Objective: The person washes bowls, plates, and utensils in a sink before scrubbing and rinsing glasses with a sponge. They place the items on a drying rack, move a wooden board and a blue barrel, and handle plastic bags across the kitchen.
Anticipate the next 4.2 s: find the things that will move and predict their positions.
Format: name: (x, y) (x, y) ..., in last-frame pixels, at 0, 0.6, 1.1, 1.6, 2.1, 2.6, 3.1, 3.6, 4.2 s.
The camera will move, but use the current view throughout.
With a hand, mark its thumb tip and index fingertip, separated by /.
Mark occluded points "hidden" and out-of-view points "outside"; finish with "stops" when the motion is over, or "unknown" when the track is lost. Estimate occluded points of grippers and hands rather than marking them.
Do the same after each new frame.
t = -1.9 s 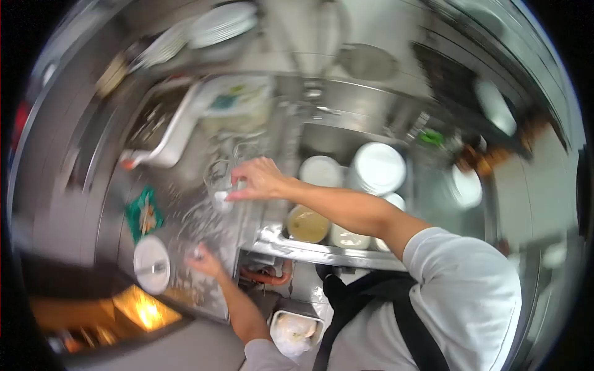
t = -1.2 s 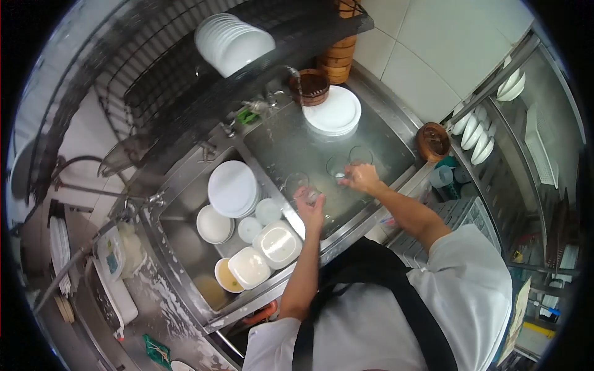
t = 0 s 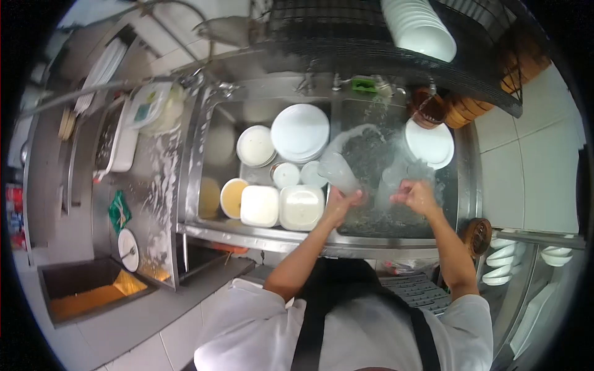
clear drinking glass: (339, 173) (239, 217) (258, 205) (368, 191) (359, 198) (360, 190) (362, 174) hidden hidden
clear drinking glass: (390, 187) (223, 162) (239, 156) (405, 195) (406, 193) (406, 192) (406, 190) (405, 172) (411, 195)
clear drinking glass: (418, 176) (221, 136) (247, 134) (430, 206) (426, 199) (423, 192) (418, 184) (430, 170) (439, 195)
left hand: (358, 191)/(353, 181) (228, 223)/(246, 220) (262, 209)/(275, 207) (378, 205)/(369, 191) (364, 210)/(362, 201) (361, 206)/(355, 199) (355, 206)/(346, 182) unknown
right hand: (393, 199)/(402, 193) (235, 128)/(237, 138) (281, 124)/(274, 138) (404, 202)/(413, 205) (397, 210)/(404, 204) (402, 206)/(409, 205) (433, 192)/(420, 196) (447, 182)/(434, 187) (454, 205)/(445, 209)

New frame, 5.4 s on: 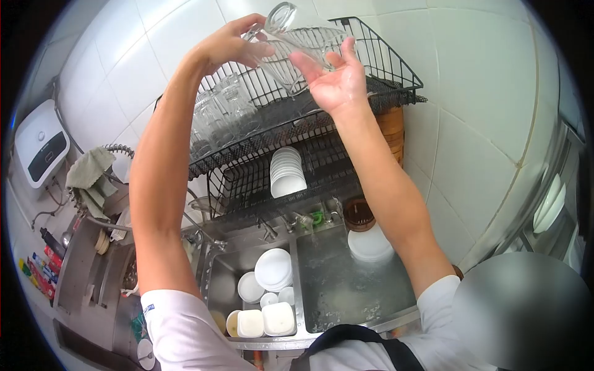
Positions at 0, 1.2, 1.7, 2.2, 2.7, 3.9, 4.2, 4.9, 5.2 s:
clear drinking glass: (275, 63) (257, 93) (271, 79) hidden hidden hidden hidden hidden hidden
clear drinking glass: (309, 37) (360, 65) (315, 41) (268, 88) (271, 102) hidden hidden hidden hidden
round white plate: (145, 353) (145, 353) (145, 353) (145, 353) (145, 353) (144, 353) (144, 353) (170, 329) (221, 296)
metal fork: (147, 357) (147, 357) (147, 357) (147, 357) (147, 357) (147, 357) (147, 357) (170, 333) (219, 298)
left hand: (276, 51)/(271, 26) (271, 74)/(260, 67) (304, 45)/(302, 27) (268, 77)/(270, 69) (272, 84)/(268, 75) (156, 364)/(159, 367) (151, 362)/(153, 366) (170, 344)/(164, 341) (213, 313)/(208, 307)
right hand: (355, 40)/(329, 56) (406, 69)/(388, 84) (352, 42)/(334, 52) (359, 250)/(346, 242) (358, 290)/(355, 290) (317, 312)/(324, 312) (303, 316)/(310, 316) (308, 311)/(310, 312) (320, 299)/(321, 300)

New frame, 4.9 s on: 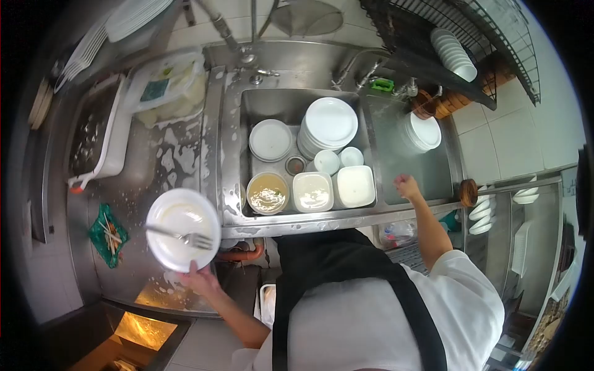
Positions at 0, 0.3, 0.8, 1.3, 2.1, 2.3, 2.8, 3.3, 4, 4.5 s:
round white plate: (183, 229) (283, 153) (328, 122) stops
metal fork: (181, 236) (280, 156) (337, 118) (348, 109) (331, 121) (329, 120) (333, 129) (335, 128) (346, 125) (336, 141)
curved metal faucet spout: (351, 63) (351, 63) hidden hidden hidden hidden hidden hidden hidden (363, 87)
left hand: (195, 260)/(177, 256) (279, 183)/(260, 172) (324, 139)/(312, 133) (349, 116)/(344, 111) (323, 116)/(324, 119) (322, 126)/(321, 126) (334, 141)/(337, 142) (332, 140)/(335, 141) (342, 139)/(344, 136) (336, 158)/(337, 154)
right hand: (395, 183)/(396, 183) (398, 171)/(395, 172) (401, 182)/(402, 185) (399, 139)/(389, 139) (399, 135)/(388, 134) (400, 148)/(397, 146) (398, 147)/(390, 147) (394, 172)/(395, 172) (412, 94)/(414, 86) (355, 113)/(360, 103)

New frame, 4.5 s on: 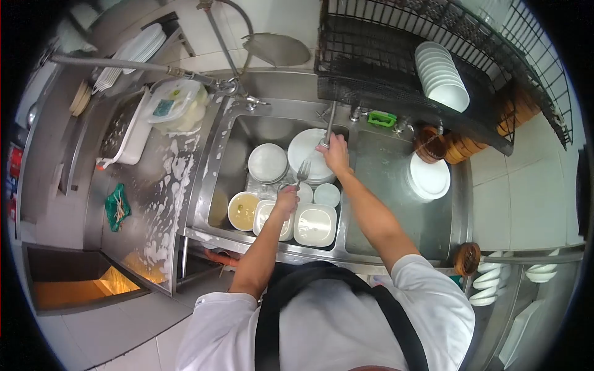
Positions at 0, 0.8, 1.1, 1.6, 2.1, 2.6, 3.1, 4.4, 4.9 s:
metal fork: (301, 175) (152, 155) hidden hidden hidden hidden hidden hidden hidden
left hand: (295, 192)/(299, 188) (156, 166)/(160, 163) (115, 134)/(126, 132) (247, 198)/(248, 200) (256, 197)/(260, 202) (307, 171)/(311, 173) (316, 165)/(318, 166) (361, 286)/(373, 265) (356, 283)/(379, 262)
right hand: (319, 148)/(330, 138) (336, 177)/(351, 160) (349, 201)/(367, 188) (364, 220)/(371, 218) (385, 220)/(379, 221) (353, 200)/(355, 189) (397, 288)/(395, 283) (317, 370)/(314, 368) outside

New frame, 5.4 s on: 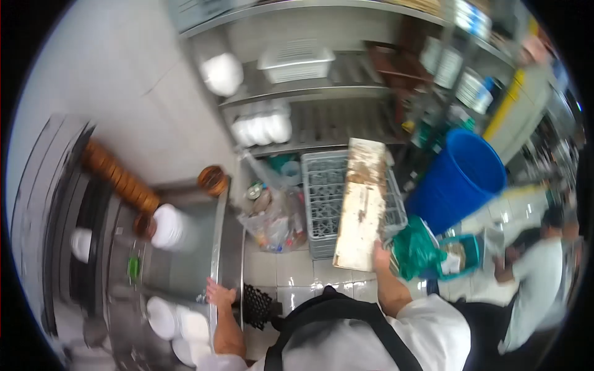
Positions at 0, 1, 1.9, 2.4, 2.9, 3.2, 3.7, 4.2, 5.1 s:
worn white wooden board: (361, 204) (378, 195) (314, 103) (287, 67) stops
left hand: (234, 291)/(206, 279) (229, 284)/(203, 271) (236, 285)/(206, 274) (236, 282)/(206, 273) (234, 284)/(205, 275) (232, 283)/(206, 276) (196, 335)/(200, 338) (185, 346)/(183, 341) (300, 257)/(296, 244)
right hand: (377, 243)/(379, 251) (384, 252)/(382, 259) (344, 135)/(346, 146) (318, 64)/(317, 64) (322, 114)/(320, 120) (309, 219)/(309, 224) (265, 244)/(279, 249) (194, 316)/(179, 311) (354, 303)/(362, 299)

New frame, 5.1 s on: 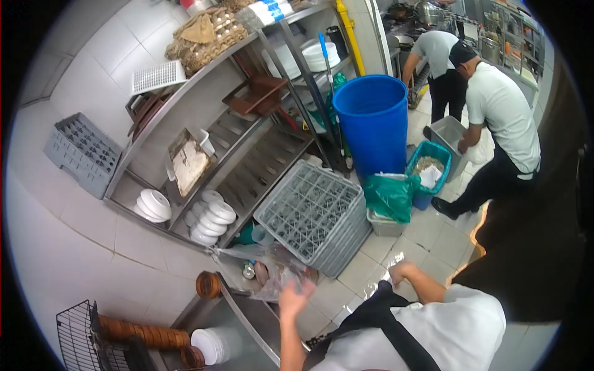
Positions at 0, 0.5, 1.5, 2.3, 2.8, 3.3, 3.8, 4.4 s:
beige cloth: (195, 35) (195, 35) hidden hidden hidden (443, 191) (509, 245) (483, 205)
left hand: (304, 285)/(294, 279) (291, 124)/(281, 105) unknown
right hand: (382, 279)/(386, 270) (419, 223)/(421, 217) unknown

